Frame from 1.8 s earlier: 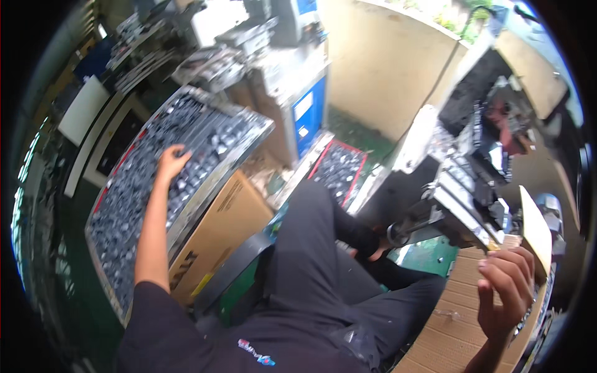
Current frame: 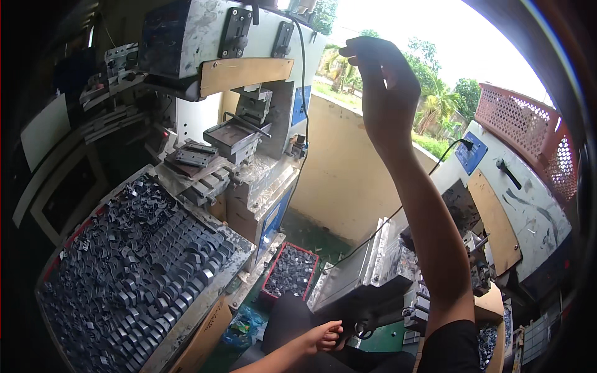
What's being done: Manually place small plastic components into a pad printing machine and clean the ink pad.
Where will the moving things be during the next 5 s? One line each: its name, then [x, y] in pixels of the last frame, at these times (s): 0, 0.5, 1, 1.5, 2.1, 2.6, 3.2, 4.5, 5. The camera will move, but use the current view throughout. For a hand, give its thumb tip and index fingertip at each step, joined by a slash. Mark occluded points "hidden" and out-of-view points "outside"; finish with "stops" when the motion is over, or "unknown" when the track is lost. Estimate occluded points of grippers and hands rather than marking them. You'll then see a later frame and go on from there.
white cleaning rag: hidden outside [346, 1] [342, 298] [391, 338] [437, 343] [430, 357] stops
left hand: [339, 319]/[341, 328] [324, 302]/[328, 311] [309, 303]/[311, 311] [306, 295]/[316, 301] [383, 339]/[380, 336] [452, 346]/[463, 329] [489, 314]/[508, 303] [482, 335]/[498, 328] [479, 339]/[495, 333]
right hand: [359, 52]/[347, 47] outside outside [340, 301]/[352, 285] [402, 343]/[406, 337] [444, 337]/[441, 329] [449, 337]/[443, 329] [444, 336]/[437, 330] [443, 338]/[437, 331]

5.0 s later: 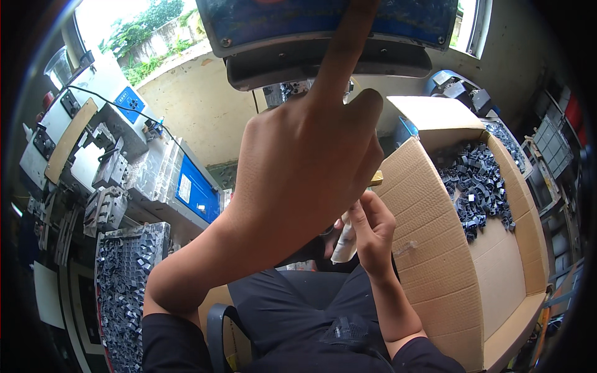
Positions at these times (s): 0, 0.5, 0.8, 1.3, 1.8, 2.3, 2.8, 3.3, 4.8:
white cleaning rag: [345, 240] [367, 186] [393, 164] [387, 157] [389, 157] [394, 162] [401, 172] [393, 168] [396, 175]
left hand: [382, 185]/[401, 161] [359, 226]/[366, 214] [335, 246]/[339, 240] [324, 271]/[326, 267] [323, 270]/[324, 267] [323, 270]/[324, 267] [322, 270]/[324, 266] [323, 271]/[325, 266] [325, 270]/[325, 258]
right hand: [351, 202]/[340, 196] [368, 188]/[372, 177] [385, 134]/[383, 131] [361, 115]/[358, 119] [361, 125]/[347, 123] [374, 141]/[362, 144] [370, 129]/[370, 131] [370, 123]/[368, 129] [382, 127]/[375, 131]

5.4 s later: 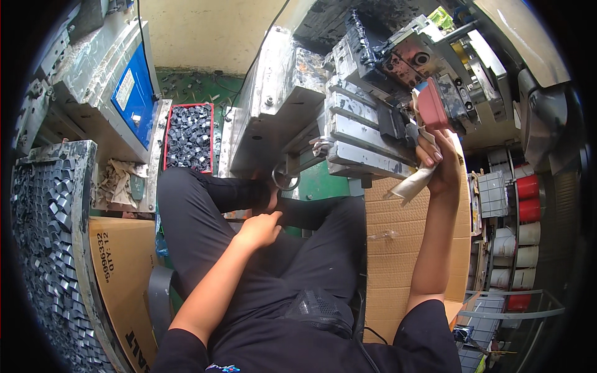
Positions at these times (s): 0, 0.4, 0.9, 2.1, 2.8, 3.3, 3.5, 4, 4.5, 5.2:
white cleaning rag: [420, 171] [418, 171] [419, 167] [421, 165] [434, 175] [457, 157] [454, 165] [447, 184] [439, 202] [535, 174]
left hand: [279, 228]/[279, 214] [278, 229]/[277, 214] [278, 229]/[277, 214] [277, 228]/[277, 213] [280, 230]/[279, 215] [278, 228]/[278, 211] [277, 226]/[277, 208] [275, 222]/[276, 206] [275, 223]/[274, 208] [264, 217]/[263, 206]
right hand: [435, 126]/[429, 124] [434, 126]/[426, 113] [431, 121]/[424, 118] [434, 121]/[431, 124] [446, 124]/[421, 104] [460, 141]/[446, 117] [462, 140]/[449, 119] [465, 131]/[449, 108] [465, 156]/[457, 139] [538, 169]/[574, 150]

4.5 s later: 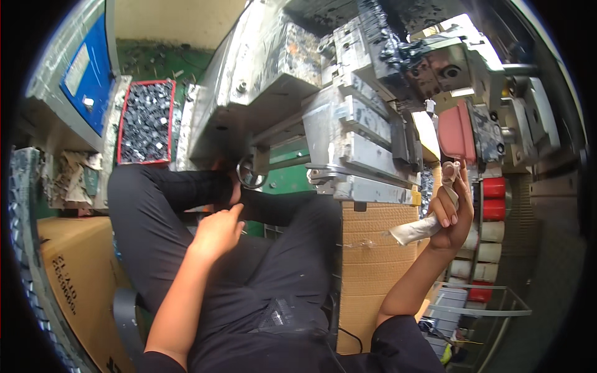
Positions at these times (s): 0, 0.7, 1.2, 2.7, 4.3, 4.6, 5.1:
white cleaning rag: [429, 222] [542, 236] [543, 231] [337, 316] [309, 320] [312, 325] [329, 305]
left hand: [242, 225]/[239, 207] [228, 216]/[226, 202] [228, 215]/[226, 202] [343, 307]/[322, 312] [305, 326]/[327, 287] [322, 327]/[315, 288] [324, 295]/[316, 272]
right hand: [464, 179]/[457, 159] [543, 226]/[577, 220] [548, 221]/[579, 208] [348, 305]/[357, 289] [323, 307]/[304, 296] [340, 284]/[324, 267] [359, 302]/[363, 286]

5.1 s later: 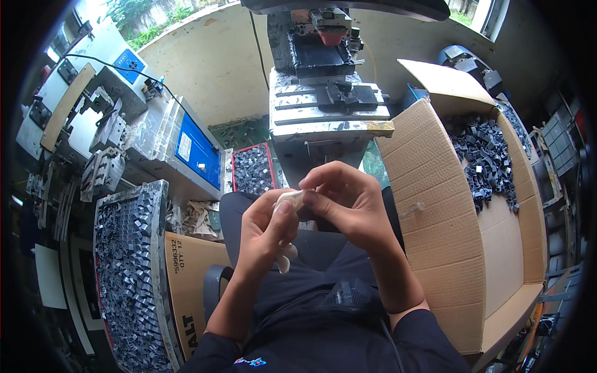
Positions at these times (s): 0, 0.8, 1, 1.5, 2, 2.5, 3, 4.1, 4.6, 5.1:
white cleaning rag: [289, 210] [293, 199] [280, 167] [313, 48] [319, 52] [322, 53] [324, 54] [321, 54] [327, 56] [321, 53]
left hand: [284, 201]/[296, 198] [288, 208]/[297, 181] [280, 174]/[285, 147] [300, 51]/[318, 46] [308, 50]/[322, 53] [310, 49]/[324, 54] [307, 56]/[321, 59] [311, 52]/[327, 55] [309, 54]/[325, 57] [304, 54]/[318, 57]
right hand: [303, 202]/[301, 187] [298, 192]/[294, 178] [298, 178]/[293, 170] [295, 201]/[295, 201] [295, 200]/[295, 199] stops

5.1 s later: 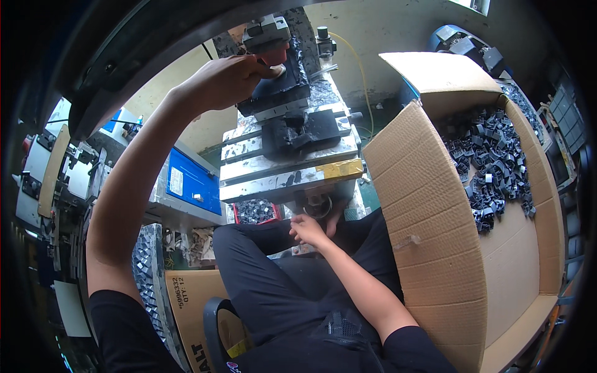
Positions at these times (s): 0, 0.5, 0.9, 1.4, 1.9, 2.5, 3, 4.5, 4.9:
white cleaning rag: [277, 71] [275, 72] [275, 72] [280, 74] [279, 69] [249, 78] [251, 253] [247, 253] [228, 253]
left hand: [256, 78]/[276, 77] [258, 77]/[281, 75] [258, 75]/[280, 76] [258, 78]/[282, 76] [254, 74]/[279, 72] [221, 106]/[249, 89] [223, 247]/[236, 244] [240, 259]/[256, 254] [240, 270]/[229, 260]
right hand: [289, 223]/[290, 220] [290, 223]/[291, 220] [290, 223]/[291, 221] [292, 223]/[292, 220] [292, 223]/[293, 219] [291, 222]/[292, 220] [268, 243]/[265, 243] [250, 263]/[242, 209] [250, 265]/[241, 224]

